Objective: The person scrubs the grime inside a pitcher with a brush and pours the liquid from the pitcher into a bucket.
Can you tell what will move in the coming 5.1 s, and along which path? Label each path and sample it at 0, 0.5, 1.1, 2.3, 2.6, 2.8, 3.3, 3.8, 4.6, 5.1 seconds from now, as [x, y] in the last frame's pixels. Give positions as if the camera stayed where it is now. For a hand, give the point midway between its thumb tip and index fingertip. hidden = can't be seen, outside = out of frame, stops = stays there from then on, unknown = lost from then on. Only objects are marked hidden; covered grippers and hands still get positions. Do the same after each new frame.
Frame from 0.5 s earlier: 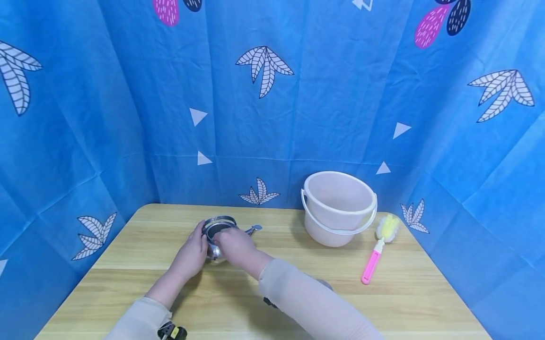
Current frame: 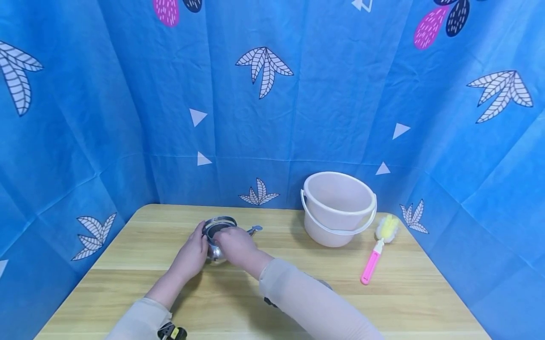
perforated metal tea strainer: [220, 232] [220, 231] [221, 230] [224, 231] [225, 234] [227, 235] [234, 237] [237, 240] [253, 249] [256, 254]
right hand: [212, 244] [214, 241] [209, 236] [215, 241] [216, 242] [219, 244] [226, 249] [231, 253] [245, 258] [250, 264]

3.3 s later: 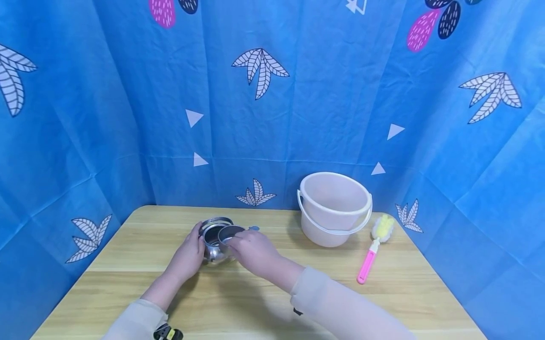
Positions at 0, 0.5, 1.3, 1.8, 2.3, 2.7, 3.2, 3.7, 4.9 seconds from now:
perforated metal tea strainer: [231, 237] [234, 240] [249, 249] [253, 254] [256, 259] [261, 263] [266, 270] [272, 277] [274, 287]
right hand: [223, 249] [227, 253] [242, 258] [247, 264] [250, 271] [256, 276] [262, 284] [269, 291] [272, 303]

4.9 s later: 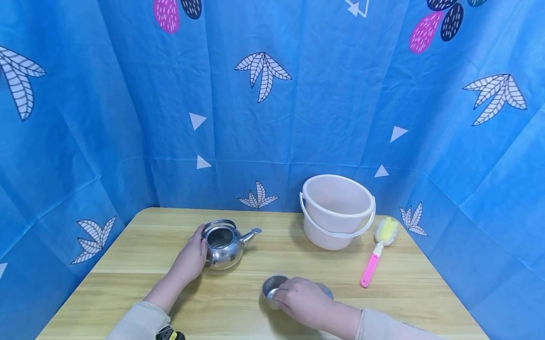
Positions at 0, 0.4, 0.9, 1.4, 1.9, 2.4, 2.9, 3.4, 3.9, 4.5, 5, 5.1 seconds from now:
right hand: [274, 305] [275, 309] [278, 315] [280, 316] [280, 318] [281, 318] [283, 315] [285, 309] [288, 302] [301, 290] [309, 282] [310, 280]

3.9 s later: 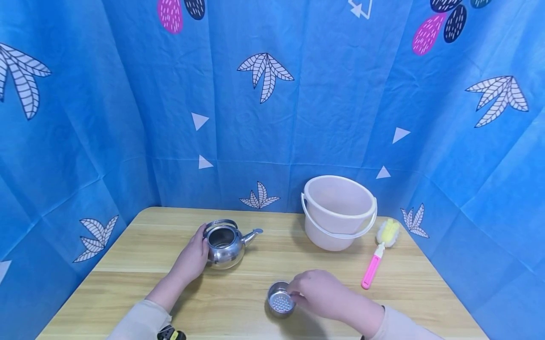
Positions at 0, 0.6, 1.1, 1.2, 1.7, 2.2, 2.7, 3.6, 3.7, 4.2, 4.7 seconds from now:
right hand: [290, 302] [302, 290] [310, 282] [311, 281] [319, 273] [327, 265] [333, 262] [340, 262] [341, 262] [346, 260] [350, 260]

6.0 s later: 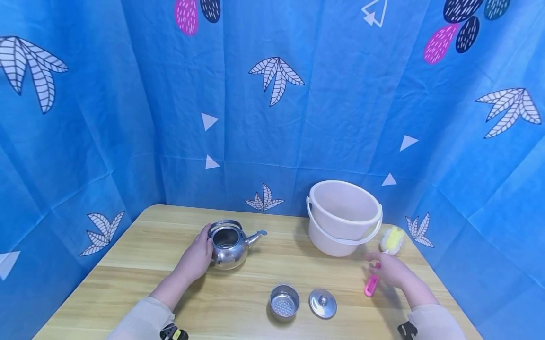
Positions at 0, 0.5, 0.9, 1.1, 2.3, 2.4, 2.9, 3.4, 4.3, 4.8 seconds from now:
right hand: [365, 265] [367, 267] [370, 268] [373, 269] [373, 268] [373, 267] [376, 270] [375, 270] [371, 270] [364, 266]

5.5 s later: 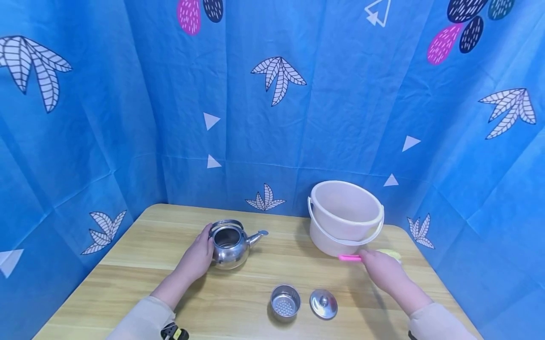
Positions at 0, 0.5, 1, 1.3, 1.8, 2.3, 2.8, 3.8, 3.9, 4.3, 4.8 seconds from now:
sponge brush with pink handle: [370, 259] [364, 255] [358, 254] [355, 251] [349, 245] [343, 241] [333, 234] [312, 219] [310, 218] [303, 213] [293, 208]
right hand: [361, 263] [352, 259] [348, 255] [345, 252] [341, 248] [335, 244] [323, 236] [303, 220] [301, 218] [294, 213] [284, 205]

